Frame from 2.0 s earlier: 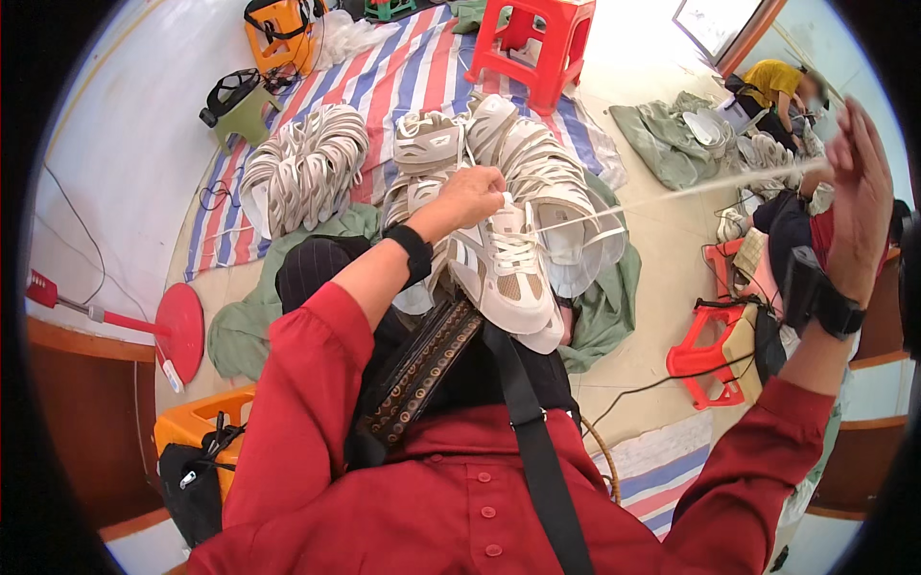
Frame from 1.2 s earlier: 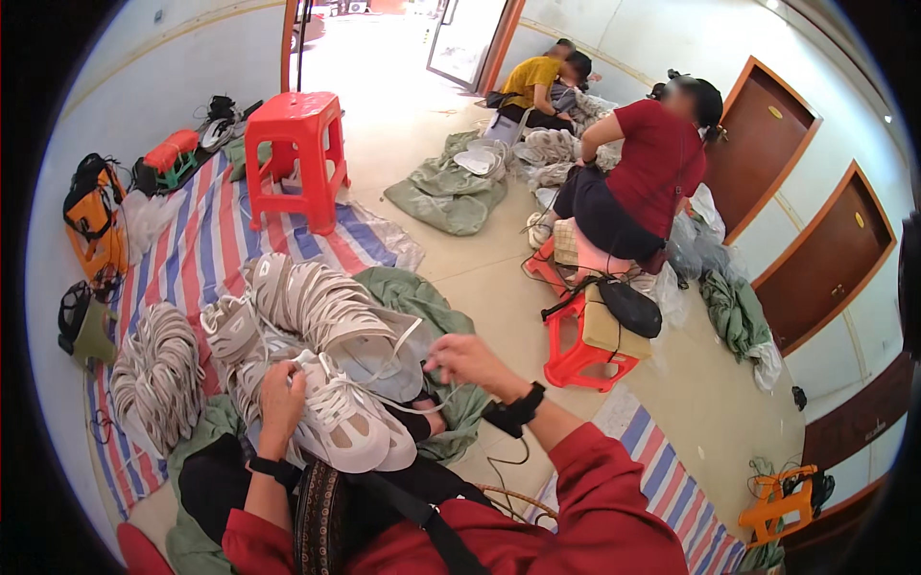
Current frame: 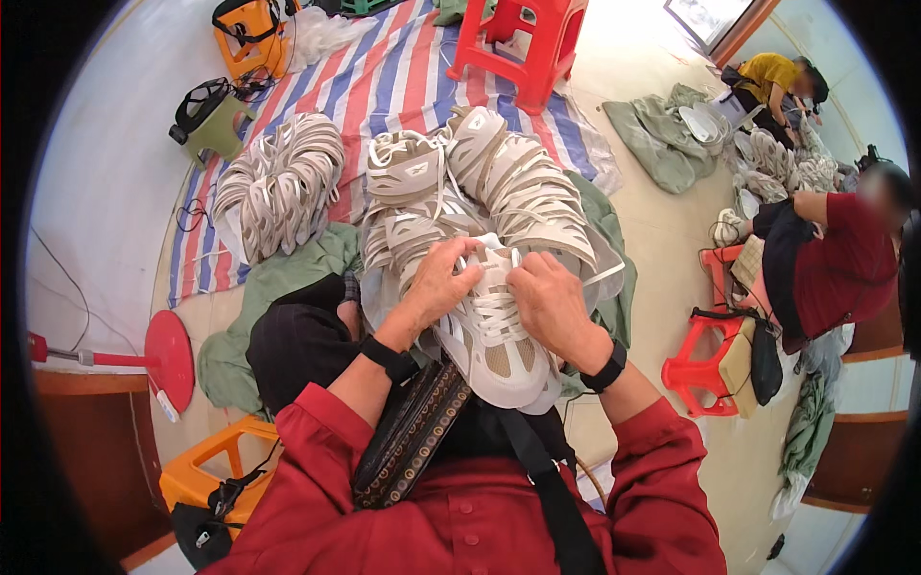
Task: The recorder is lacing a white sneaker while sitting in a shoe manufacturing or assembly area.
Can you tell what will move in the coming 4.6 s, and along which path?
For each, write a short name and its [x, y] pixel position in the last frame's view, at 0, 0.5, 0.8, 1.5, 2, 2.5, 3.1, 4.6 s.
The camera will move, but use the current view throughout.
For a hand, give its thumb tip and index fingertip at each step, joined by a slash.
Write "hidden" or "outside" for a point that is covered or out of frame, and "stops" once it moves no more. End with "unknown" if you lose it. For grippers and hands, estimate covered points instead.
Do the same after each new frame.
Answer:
left hand: [477, 270]/[476, 247] [482, 268]/[480, 243] [484, 269]/[484, 244] [481, 268]/[482, 234] [470, 289]/[465, 283] [475, 294]/[470, 281] [448, 274]/[449, 267] [478, 284]/[488, 265]
right hand: [516, 286]/[515, 283] [526, 293]/[517, 285] [516, 293]/[515, 287] [508, 285]/[506, 277] [515, 288]/[510, 284] [498, 285]/[495, 284] [552, 252]/[548, 240] [519, 302]/[517, 293]

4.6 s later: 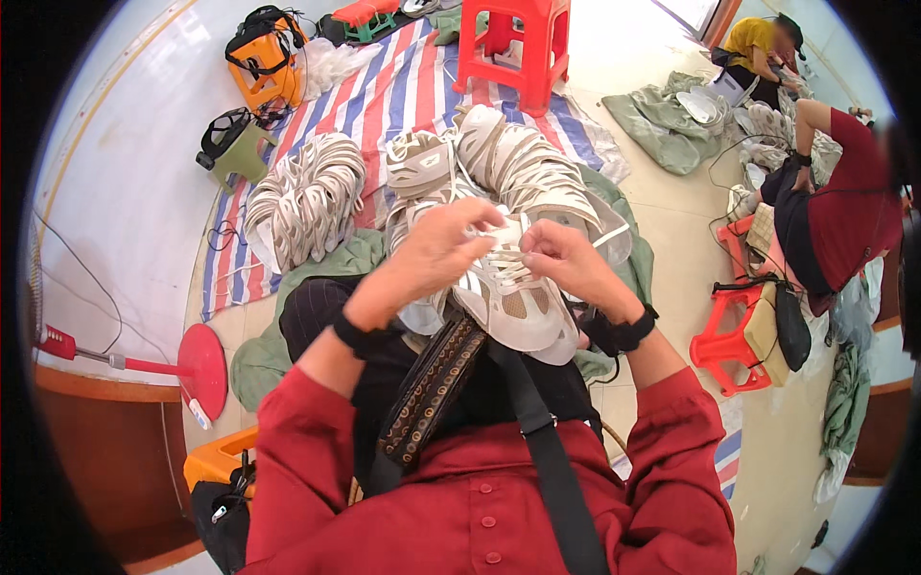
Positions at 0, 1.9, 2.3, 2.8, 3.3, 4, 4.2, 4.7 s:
white shoelace: [505, 253] [509, 270] [507, 273] [495, 274] [514, 255] [510, 266] [511, 268] [502, 242]
left hand: [488, 239]/[495, 224] [498, 276]/[516, 268] [498, 290]/[501, 289] [478, 270]/[474, 280] [493, 241]/[489, 236] [491, 249]/[485, 247] [490, 254]/[483, 251] [467, 270]/[466, 282]
right hand: [530, 262]/[528, 255] [510, 292]/[511, 280] [511, 291]/[514, 289] [514, 272]/[513, 266] [511, 220]/[509, 209] [503, 231]/[499, 223] stops

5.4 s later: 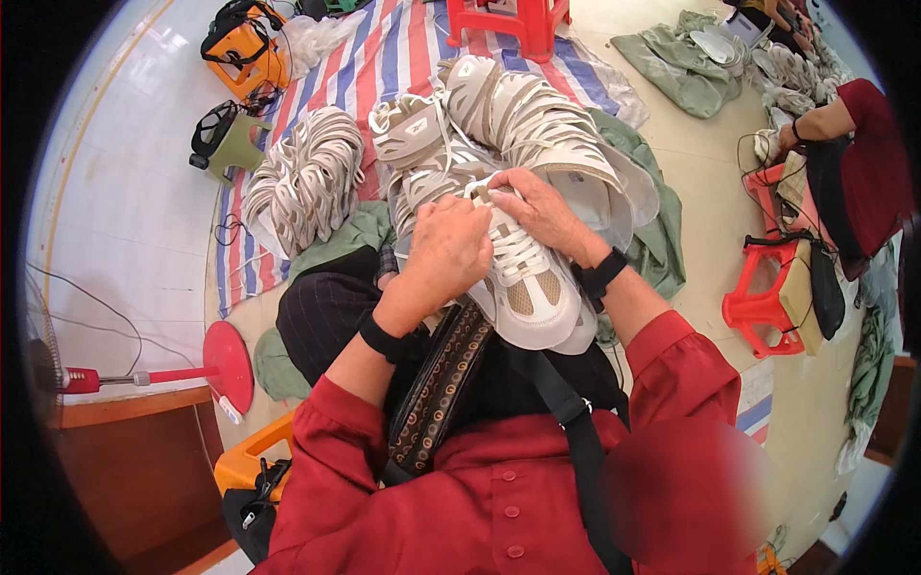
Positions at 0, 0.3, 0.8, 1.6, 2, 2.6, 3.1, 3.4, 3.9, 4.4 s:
white shoelace: [509, 239] [513, 240] [515, 241] [516, 239] [520, 227] [532, 224] [516, 231] [520, 230] stops
left hand: [482, 235]/[480, 228] [483, 239]/[481, 232] [493, 227]/[488, 223] [496, 224]/[491, 220] [489, 226]/[482, 222] [488, 233]/[490, 214] [462, 232]/[460, 217] [477, 206]/[477, 197] [492, 221]/[493, 211] [468, 235]/[470, 210]
right hand: [499, 197]/[497, 187] [497, 198]/[495, 187] [503, 197]/[502, 183] [521, 223]/[525, 212] [563, 201]/[567, 199] [740, 254]/[738, 253] [566, 238]/[567, 227] [565, 236]/[569, 231] [669, 211]/[672, 211] [659, 246]/[662, 230]

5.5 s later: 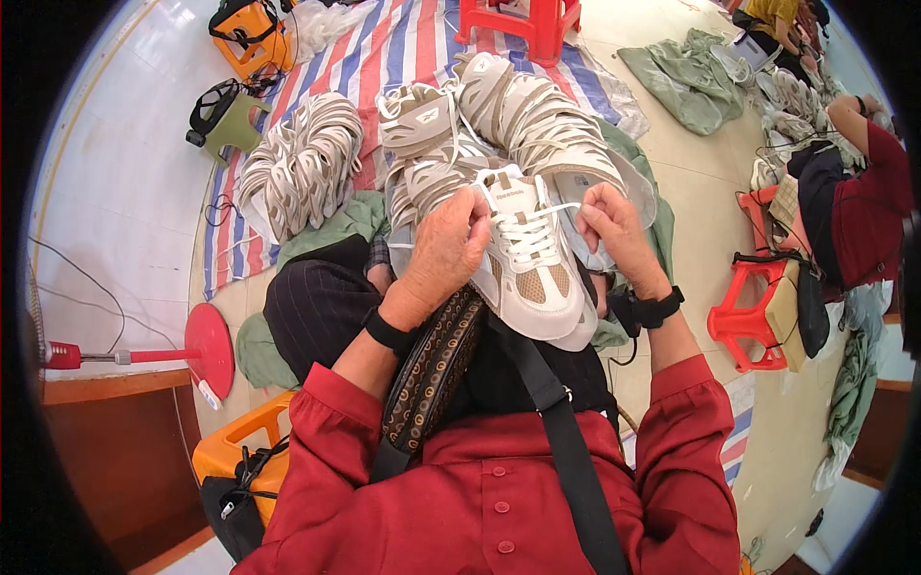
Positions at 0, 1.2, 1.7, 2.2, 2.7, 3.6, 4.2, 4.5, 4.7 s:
left hand: [482, 222]/[478, 214] [447, 238]/[449, 222] [355, 210]/[355, 199] [207, 257]/[207, 265] [207, 298]/[209, 304] [465, 215]/[480, 210] [465, 222]/[467, 217] [478, 221]/[479, 214] [480, 223]/[482, 216]
right hand: [580, 215]/[583, 212] [631, 208]/[627, 207] [733, 274]/[729, 273] [734, 321]/[731, 319] [743, 326]/[740, 323] [556, 202]/[556, 207] [551, 210]/[555, 208] [551, 210]/[557, 217] [549, 212]/[557, 219]

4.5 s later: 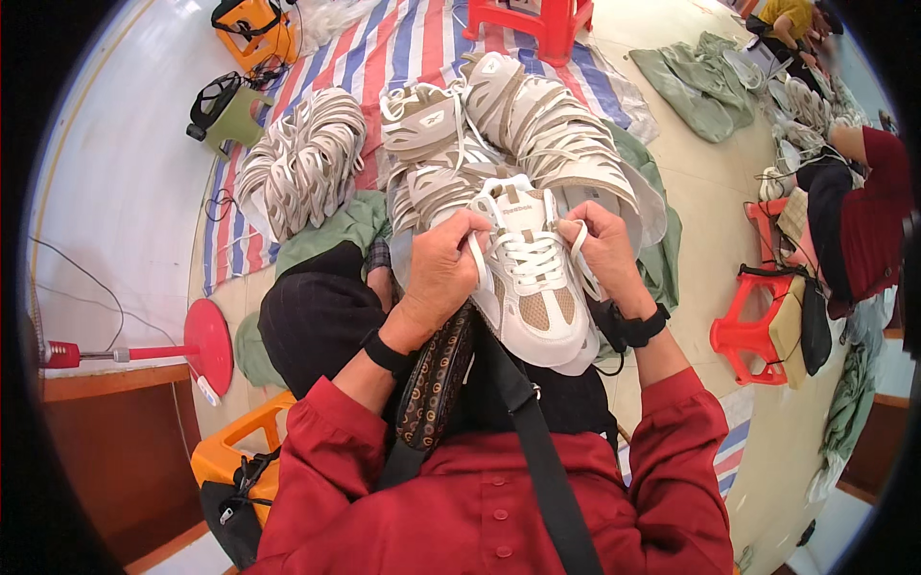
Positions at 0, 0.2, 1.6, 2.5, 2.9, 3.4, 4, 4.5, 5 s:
white shoelace: [527, 247] [528, 248] [519, 247] [520, 250] [522, 253] [532, 230] [530, 239] [527, 244] [529, 236]
left hand: [483, 235]/[484, 227] [485, 238]/[487, 230] [485, 239]/[479, 239] [491, 240]/[486, 238] [490, 230]/[491, 223] [481, 227]/[491, 217] [486, 252]/[488, 237] [492, 245]/[495, 236] [491, 236]/[494, 211]
right hand: [559, 224]/[565, 231] [558, 226]/[565, 233] [531, 214]/[529, 207] [514, 235]/[509, 219] [511, 233]/[503, 219] [679, 154]/[673, 143] [579, 199]/[573, 186] [535, 219]/[538, 213] [543, 200]/[542, 197]

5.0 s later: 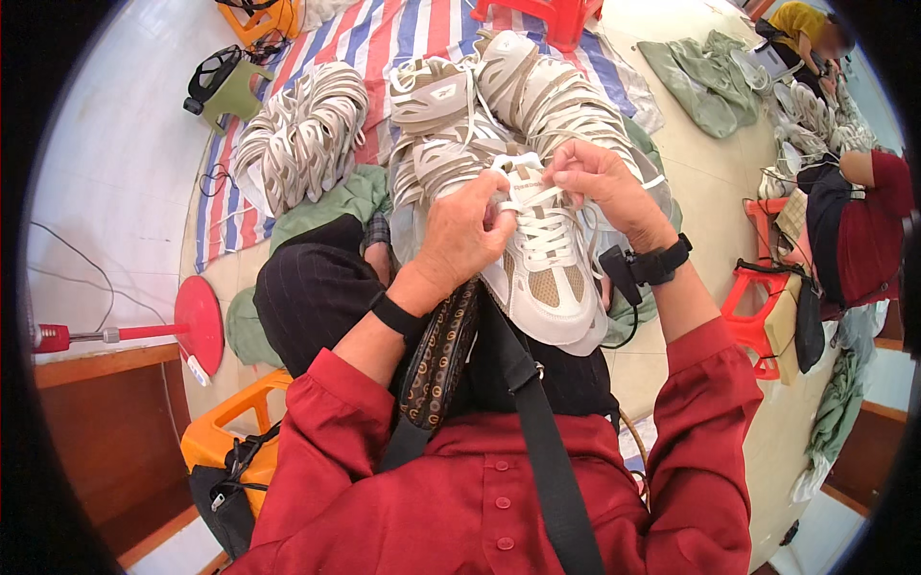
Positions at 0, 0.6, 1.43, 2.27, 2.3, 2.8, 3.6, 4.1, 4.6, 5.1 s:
white shoelace: [540, 214] [546, 208] [545, 225] [550, 230] [547, 229] [543, 230] [528, 206] [509, 205] [512, 206] [534, 220]
left hand: [501, 212]/[505, 187] [509, 224]/[516, 187] [544, 189]/[546, 197] [557, 194]/[560, 200] [555, 195]/[559, 201] [552, 201]/[548, 212] [407, 181]/[402, 178] [190, 243]/[188, 242] [227, 233]/[229, 221] [507, 202]/[514, 182]
right hand: [555, 179]/[554, 175] [606, 149]/[606, 141] [573, 211]/[567, 203] [573, 208]/[570, 210] [572, 209]/[569, 211] [573, 203]/[563, 211] [595, 172]/[569, 197] [566, 197]/[565, 206] [555, 211]/[561, 200] [566, 218]/[570, 219]

